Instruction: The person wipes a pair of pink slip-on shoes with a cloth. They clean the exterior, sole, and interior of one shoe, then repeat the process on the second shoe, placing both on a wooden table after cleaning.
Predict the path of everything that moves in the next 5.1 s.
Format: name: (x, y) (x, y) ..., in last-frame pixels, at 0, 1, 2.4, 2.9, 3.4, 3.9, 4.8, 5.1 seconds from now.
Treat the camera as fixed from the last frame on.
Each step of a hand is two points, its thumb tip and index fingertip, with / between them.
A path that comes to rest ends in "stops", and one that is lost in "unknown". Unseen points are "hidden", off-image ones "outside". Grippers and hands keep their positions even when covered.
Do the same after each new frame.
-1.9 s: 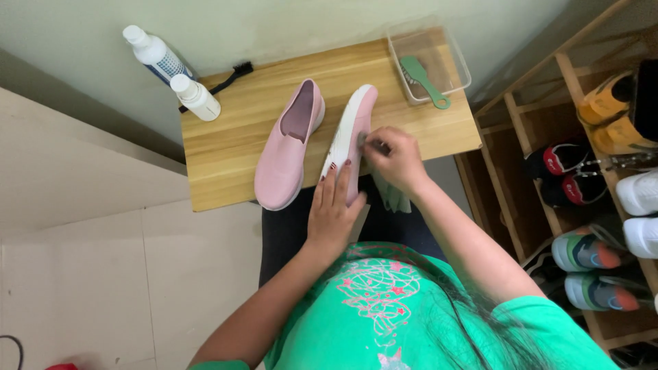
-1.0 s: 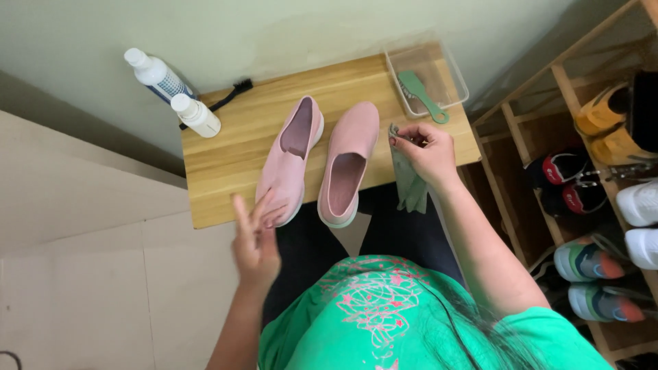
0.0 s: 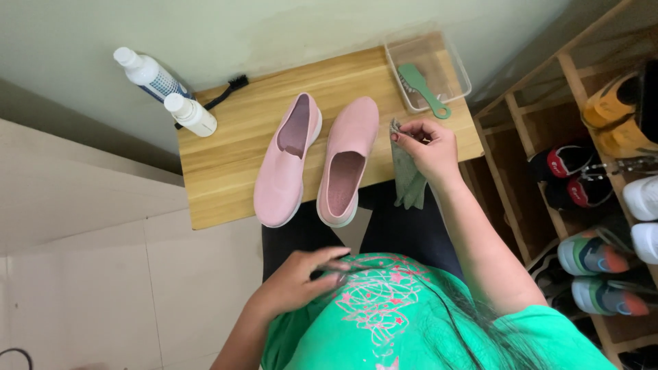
pink slip-on shoe: (347, 161) (346, 159) (343, 157) (342, 157) (335, 156) (334, 152) (342, 157) (356, 145)
grey-green cloth: (407, 173) (401, 174) (367, 172) (392, 172) (355, 168) (379, 146) (383, 161) (402, 168)
left hand: (338, 272)/(343, 250) (302, 189)/(305, 193) (303, 185)/(307, 185) (300, 186)/(303, 185) (299, 186)/(303, 185) (301, 185)/(305, 183) (331, 182)/(321, 181) (357, 163)/(353, 158)
right hand: (390, 135)/(400, 127) (392, 136)/(389, 127) (372, 172)/(364, 170) (389, 143)/(391, 129) (363, 161)/(362, 140) (376, 131)/(382, 107) (372, 132)/(376, 107) (394, 140)/(400, 112)

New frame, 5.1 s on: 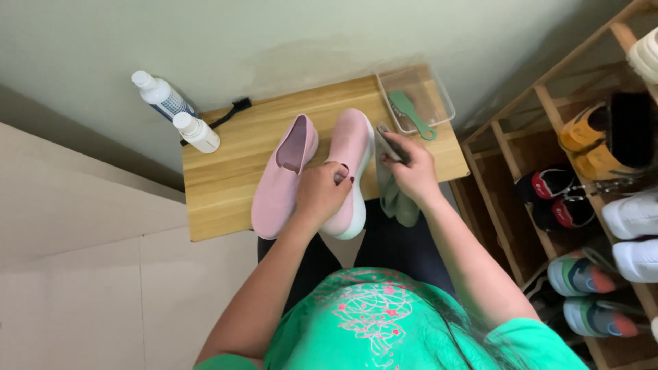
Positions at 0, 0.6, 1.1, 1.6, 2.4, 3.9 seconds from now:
grey-green cloth: (391, 185) (470, 183) (402, 189) (378, 197) (373, 177) (382, 195)
left hand: (349, 180)/(346, 175) (350, 150)/(347, 158) (343, 154)/(340, 142) (327, 168)/(336, 161) (323, 163)/(337, 162) (277, 269)/(288, 258)
right hand: (383, 159)/(388, 134) (471, 161)/(495, 131) (403, 166)/(407, 147) (372, 166)/(372, 150) (373, 146)/(370, 134) (384, 165)/(380, 149)

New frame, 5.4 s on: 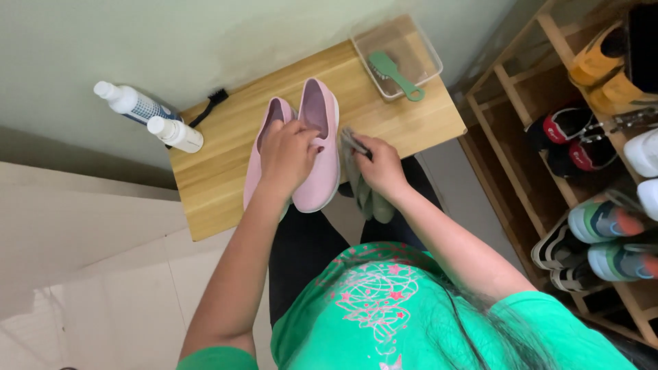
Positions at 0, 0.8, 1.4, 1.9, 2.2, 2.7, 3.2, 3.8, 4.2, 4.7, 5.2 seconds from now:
pink slip-on shoe: (322, 147) (309, 137) (312, 135) (321, 119) (320, 116) stops
grey-green cloth: (360, 181) (349, 174) (360, 177) (373, 185) (368, 197) (350, 192) (361, 184) (365, 175) (363, 169) stops
left hand: (315, 150)/(316, 138) (292, 136)/(295, 131) (292, 132)/(294, 128) (309, 114)/(315, 115) (311, 107)/(315, 109) stops
right hand: (356, 154)/(352, 136) (347, 146)/(341, 127) (357, 153)/(352, 134) (369, 152)/(364, 135) (363, 165)/(360, 149) (354, 161)/(355, 143) (358, 154)/(357, 138) (363, 163)/(361, 137) (361, 153)/(363, 130) (354, 153)/(359, 127) (355, 154)/(364, 129)

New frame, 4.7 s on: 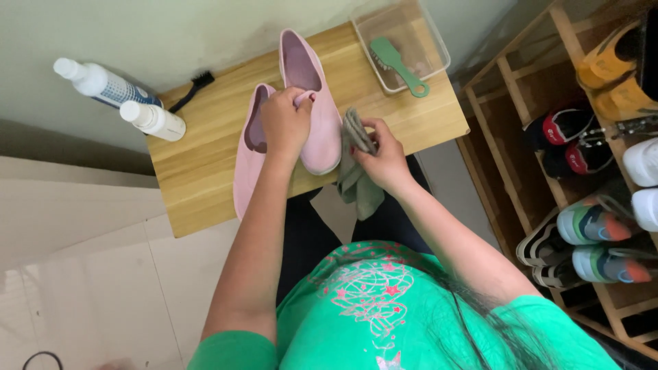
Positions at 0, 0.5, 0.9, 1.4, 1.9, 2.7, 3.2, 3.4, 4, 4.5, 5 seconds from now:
pink slip-on shoe: (316, 105) (315, 105) (313, 104) (306, 109) (308, 113) (306, 108) (295, 109) (302, 107) (321, 149) stops
grey-green cloth: (357, 170) (356, 174) (369, 158) (370, 155) (358, 168) (362, 153) (378, 159) (384, 155) (403, 132) (365, 121) (272, 123)
left hand: (309, 102)/(308, 100) (310, 100)/(309, 99) (294, 108)/(294, 86) (318, 182)/(276, 134) (335, 176)/(282, 147) (333, 178)/(283, 146) (271, 168)/(274, 159) (310, 117)/(292, 89) (302, 168)/(296, 169) (307, 168)/(297, 151) (253, 150)/(258, 117)
right hand: (352, 153)/(358, 125) (353, 154)/(364, 127) (360, 147)/(364, 117) (361, 145)/(351, 115) (354, 156)/(336, 139) (365, 152)/(347, 134) (362, 150)/(349, 129) (370, 142)/(358, 118) (392, 123)/(390, 93) (364, 111)/(361, 88) (329, 123)/(343, 95)

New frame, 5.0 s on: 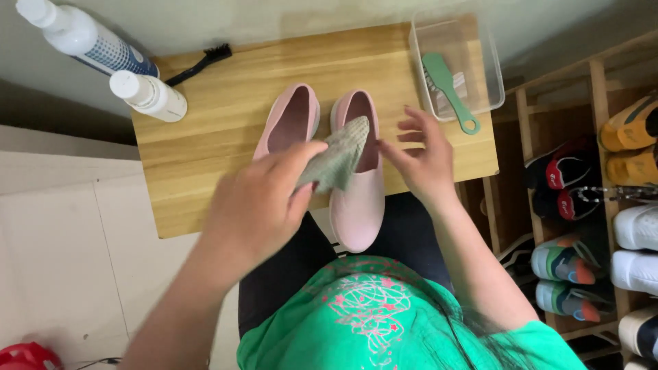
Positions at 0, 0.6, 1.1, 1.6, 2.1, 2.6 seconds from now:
pink slip-on shoe: (358, 177) (349, 189) (354, 188) (355, 173) stops
grey-green cloth: (337, 156) (303, 135) (313, 93) (349, 122) (435, 117) (416, 167)
left hand: (308, 185)/(322, 146) (375, 130)/(372, 146) (383, 128)/(376, 137) (361, 109)/(373, 100) (394, 153)/(392, 119) (375, 176)/(354, 139)
right hand: (379, 148)/(399, 118) (388, 149)/(379, 147) (390, 156)/(387, 158) (389, 141)/(379, 130) (435, 141)/(451, 108) (460, 165)/(431, 147)

